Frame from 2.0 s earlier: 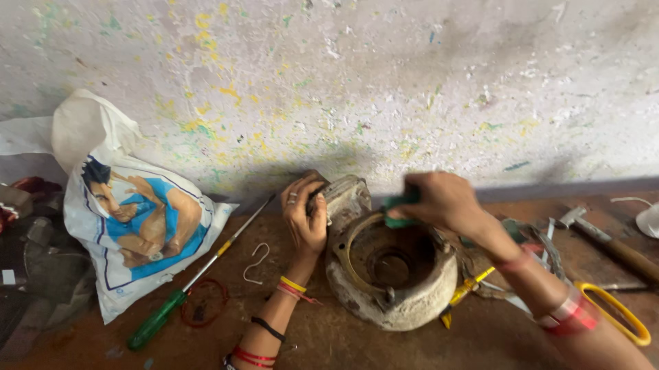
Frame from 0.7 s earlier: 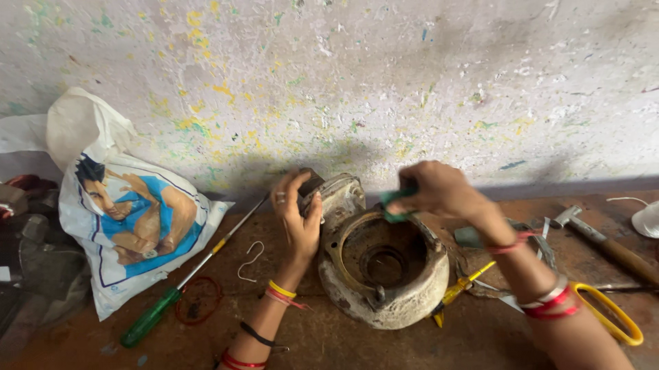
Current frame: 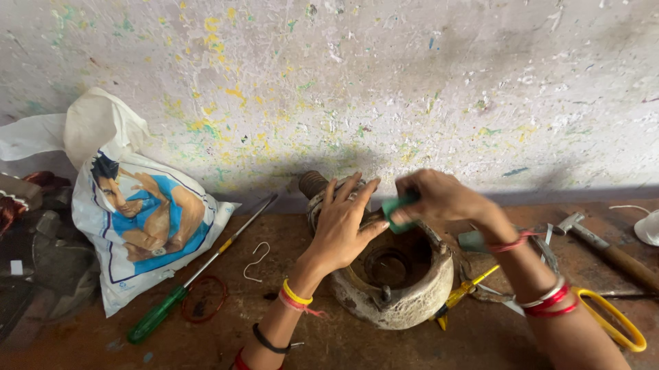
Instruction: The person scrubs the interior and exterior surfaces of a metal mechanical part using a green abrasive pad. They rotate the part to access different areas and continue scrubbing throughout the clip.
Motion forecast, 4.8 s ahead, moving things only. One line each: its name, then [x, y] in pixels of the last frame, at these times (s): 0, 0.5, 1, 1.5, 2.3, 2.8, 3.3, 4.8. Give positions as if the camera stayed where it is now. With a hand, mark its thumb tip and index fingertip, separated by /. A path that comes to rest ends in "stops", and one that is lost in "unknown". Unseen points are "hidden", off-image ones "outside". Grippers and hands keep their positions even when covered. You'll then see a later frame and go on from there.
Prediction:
green abrasive pad: [399, 214] [414, 230] [421, 237] [415, 231] [381, 213] [396, 211] [408, 211] [398, 211]
left hand: [388, 225]/[376, 181] [375, 235]/[379, 193] [378, 236]/[380, 200] [379, 234]/[377, 187] [338, 196]/[324, 178] [337, 198]/[329, 184] stops
right hand: [394, 225]/[409, 214] [409, 236]/[423, 226] [415, 246]/[427, 231] [410, 240]/[427, 224] [376, 217]/[388, 200] [390, 220]/[398, 201] [396, 215]/[408, 202] [388, 220]/[405, 201]

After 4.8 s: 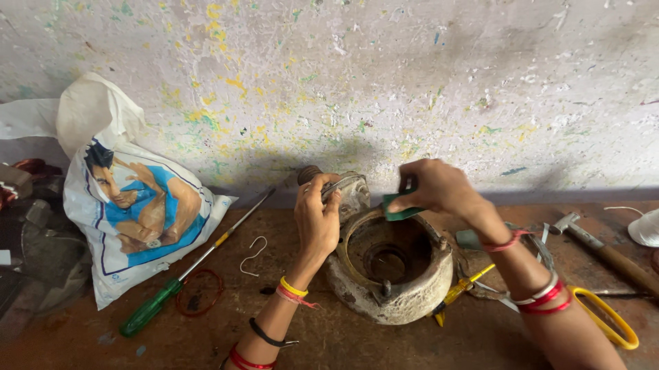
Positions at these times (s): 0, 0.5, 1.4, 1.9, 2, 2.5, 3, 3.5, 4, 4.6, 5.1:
green abrasive pad: [399, 206] [410, 209] [412, 221] [419, 224] [419, 223] [417, 222] [431, 226] [421, 225] [420, 223] [406, 211] [416, 211]
right hand: [389, 214]/[406, 195] [400, 213]/[413, 200] [402, 224]/[415, 207] [409, 226]/[422, 211] [407, 223]/[418, 210] [408, 221]/[418, 207] [417, 228]/[430, 216] [413, 225]/[426, 216] [412, 224]/[423, 212] [399, 213]/[409, 208] [408, 216]/[419, 208]

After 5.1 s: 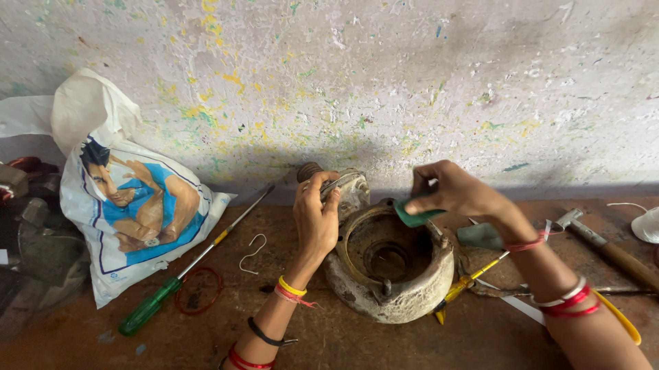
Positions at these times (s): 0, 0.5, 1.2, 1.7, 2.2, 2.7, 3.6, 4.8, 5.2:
green abrasive pad: [416, 209] [404, 208] [393, 202] [389, 199] [393, 199] [398, 197] [428, 213] [422, 211] [422, 210]
right hand: [407, 214]/[419, 205] [397, 207]/[409, 201] [388, 202]/[401, 191] [382, 197]/[398, 187] [387, 200]/[400, 191] [395, 199]/[406, 195] [419, 222]/[434, 215] [417, 227]/[434, 216] [415, 221]/[438, 211]

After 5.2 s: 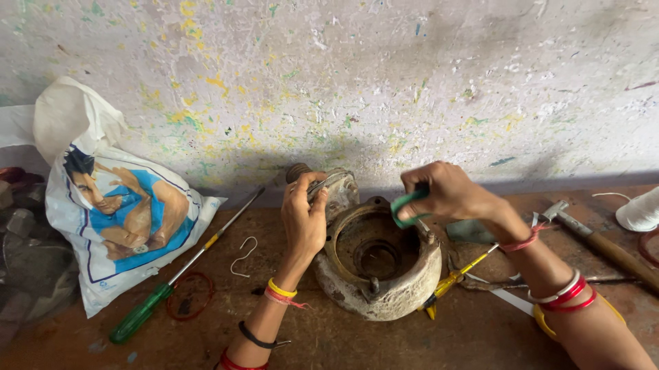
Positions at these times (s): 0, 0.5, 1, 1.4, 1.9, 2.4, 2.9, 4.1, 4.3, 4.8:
green abrasive pad: [409, 207] [416, 218] [420, 219] [415, 215] [415, 214] [407, 203] [416, 224] [398, 201] [406, 214] [414, 219]
right hand: [403, 218]/[424, 208] [408, 227]/[431, 210] [410, 231]/[432, 216] [404, 226]/[429, 211] [406, 215]/[426, 207] [407, 213]/[428, 205] [402, 228]/[420, 217] [396, 208]/[403, 199] [404, 222]/[418, 213] [406, 229]/[419, 218]

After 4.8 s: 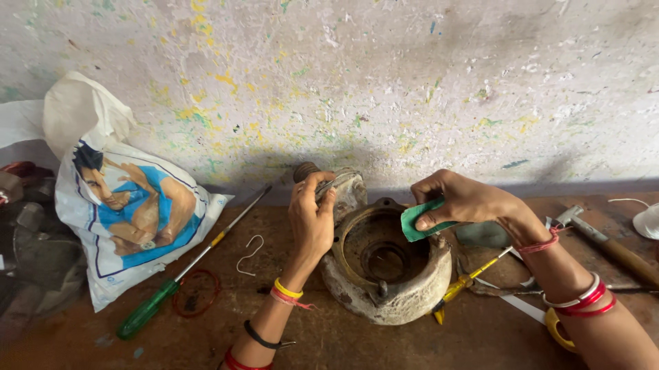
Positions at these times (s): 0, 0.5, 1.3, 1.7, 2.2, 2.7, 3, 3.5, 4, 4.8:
green abrasive pad: [422, 219] [429, 220] [440, 181] [412, 191] [408, 202] [405, 198] [412, 203] [403, 195] [398, 195] [405, 198]
right hand: [414, 229]/[427, 218] [423, 224]/[441, 218] [431, 177]/[411, 173] [412, 208]/[405, 174] [403, 208]/[402, 189] [400, 200]/[410, 188] [404, 202]/[415, 191] [398, 201]/[405, 191] [396, 201]/[403, 195] [402, 202]/[407, 196]

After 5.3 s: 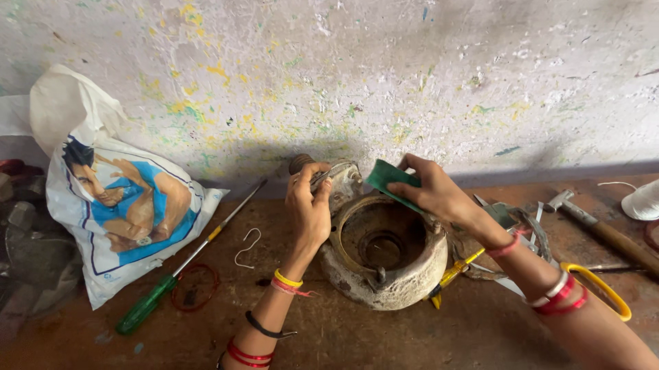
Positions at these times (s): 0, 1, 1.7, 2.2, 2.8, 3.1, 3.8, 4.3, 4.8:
green abrasive pad: [394, 185] [393, 187] [413, 199] [406, 193] [390, 181] [409, 194] [399, 191] [401, 192] [406, 194]
right hand: [391, 190]/[398, 183] [390, 190]/[395, 188] [410, 203]/[415, 198] [403, 196]/[410, 192] [389, 185]/[395, 180] [407, 200]/[413, 196] [400, 195]/[404, 194] [400, 199]/[404, 197] [406, 198]/[412, 196]

